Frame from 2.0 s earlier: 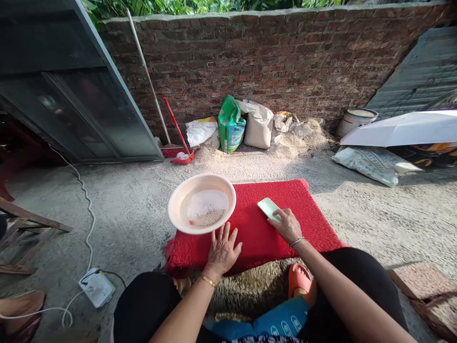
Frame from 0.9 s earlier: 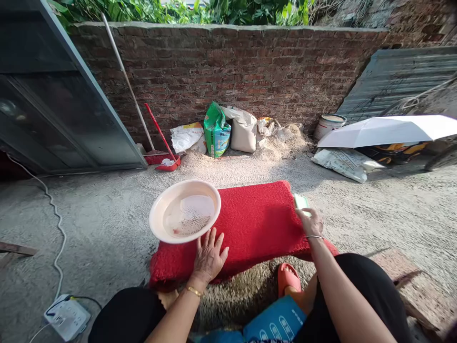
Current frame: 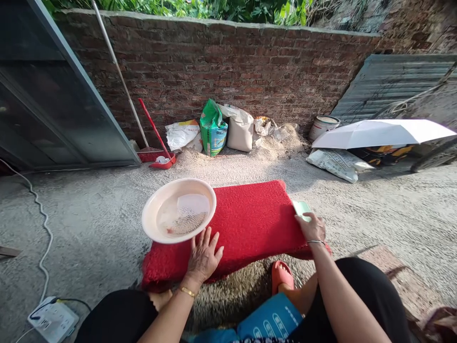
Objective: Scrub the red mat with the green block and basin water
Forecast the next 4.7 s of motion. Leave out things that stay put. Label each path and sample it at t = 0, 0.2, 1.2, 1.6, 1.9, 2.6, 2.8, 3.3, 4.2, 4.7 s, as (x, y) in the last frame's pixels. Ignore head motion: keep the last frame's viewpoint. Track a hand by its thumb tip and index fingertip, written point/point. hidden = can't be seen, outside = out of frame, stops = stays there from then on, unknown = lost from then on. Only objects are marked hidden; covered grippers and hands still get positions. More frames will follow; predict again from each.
light green scrubbing block: (302, 210) (293, 204) (290, 189) (233, 205) (269, 193) (240, 200) (227, 206) (291, 194) (242, 204) (295, 196)
right hand: (294, 215)/(300, 215) (288, 211)/(293, 212) (286, 196)/(290, 197) (235, 215)/(236, 210) (266, 201)/(271, 200) (242, 211)/(244, 208) (230, 217)/(231, 212) (286, 200)/(292, 201) (244, 215)/(246, 211) (291, 200)/(295, 203)

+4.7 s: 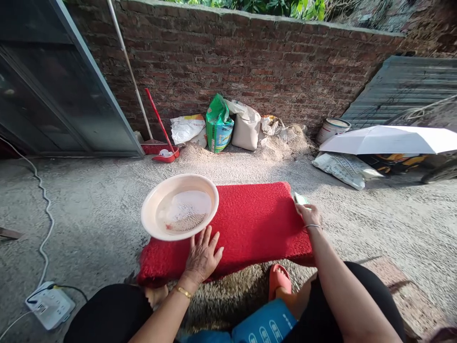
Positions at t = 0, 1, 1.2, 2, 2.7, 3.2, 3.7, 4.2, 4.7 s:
light green scrubbing block: (301, 200) (298, 204) (306, 218) (293, 231) (252, 238) (294, 219) (312, 225) (265, 245) (323, 249)
right hand: (297, 204)/(300, 207) (294, 210)/(300, 211) (306, 223)/(308, 227) (291, 241)/(296, 240) (257, 254)/(258, 248) (291, 228)/(295, 228) (307, 233)/(309, 236) (269, 264)/(271, 258) (321, 252)/(324, 255)

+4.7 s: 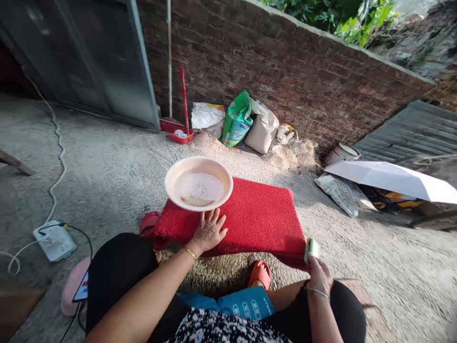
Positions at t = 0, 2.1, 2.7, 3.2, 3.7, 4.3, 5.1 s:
light green scrubbing block: (311, 251) (204, 242) (288, 229) (228, 206) (233, 207) (291, 229) (286, 235)
right hand: (310, 252)/(311, 256) (210, 258)/(211, 252) (283, 238)/(288, 241) (227, 204)/(229, 211) (234, 208)/(237, 206) (292, 232)/(297, 233) (290, 240)/(294, 240)

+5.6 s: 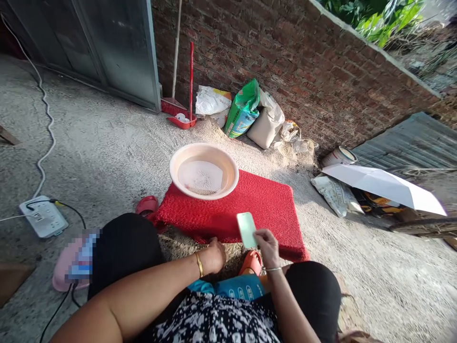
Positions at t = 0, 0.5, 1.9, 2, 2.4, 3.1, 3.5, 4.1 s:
light green scrubbing block: (247, 231) (290, 239) (284, 202) (270, 201) (254, 201) (248, 192) (251, 194) (255, 188)
left hand: (218, 263)/(220, 261) (220, 263)/(221, 261) (227, 221)/(228, 212) (225, 227)/(229, 210) (208, 231)/(224, 213) (210, 232)/(222, 213) (211, 231)/(223, 213) (226, 241)/(237, 220)
right hand: (255, 235)/(256, 236) (296, 244)/(299, 246) (285, 205)/(285, 207) (277, 204)/(276, 205) (261, 202)/(259, 201) (244, 199)/(248, 199) (248, 202)/(253, 201) (251, 195)/(255, 195)

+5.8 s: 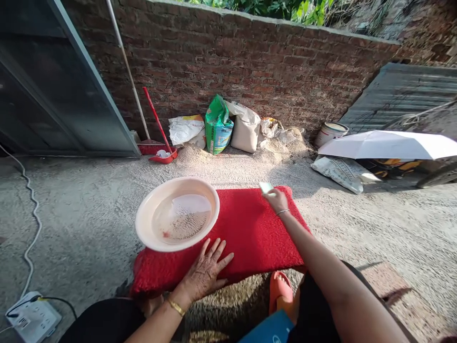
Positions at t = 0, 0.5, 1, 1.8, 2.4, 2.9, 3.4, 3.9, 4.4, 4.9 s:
light green scrubbing block: (267, 189) (251, 189) (299, 196) (282, 218) (239, 223) (291, 214) (249, 208) (262, 205) (291, 231) (281, 242)
right hand: (263, 195)/(267, 195) (250, 197)/(254, 194) (296, 201)/(298, 205) (280, 228)/(284, 226) (240, 234)/(242, 229) (288, 222)/(293, 221) (247, 218)/(251, 213) (257, 215)/(263, 211) (286, 244)/(291, 238) (283, 256)/(285, 249)

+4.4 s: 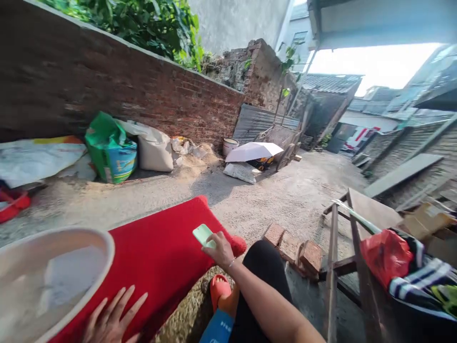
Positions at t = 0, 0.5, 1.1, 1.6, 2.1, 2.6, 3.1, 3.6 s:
light green scrubbing block: (204, 236) (200, 251) (181, 256) (228, 223) (228, 227) (172, 280) (233, 233) (190, 255)
left hand: (136, 325)/(148, 297) (143, 333)/(148, 297) (133, 335)/(146, 296) (131, 337)/(142, 298) (129, 335)/(140, 298) (132, 337)/(137, 299) stops
right hand: (202, 250)/(205, 242) (203, 262)/(204, 254) (184, 267)/(186, 258) (226, 229)/(229, 228) (228, 228)/(229, 228) (179, 292)/(179, 278) (234, 242)/(236, 234) (195, 268)/(194, 255)

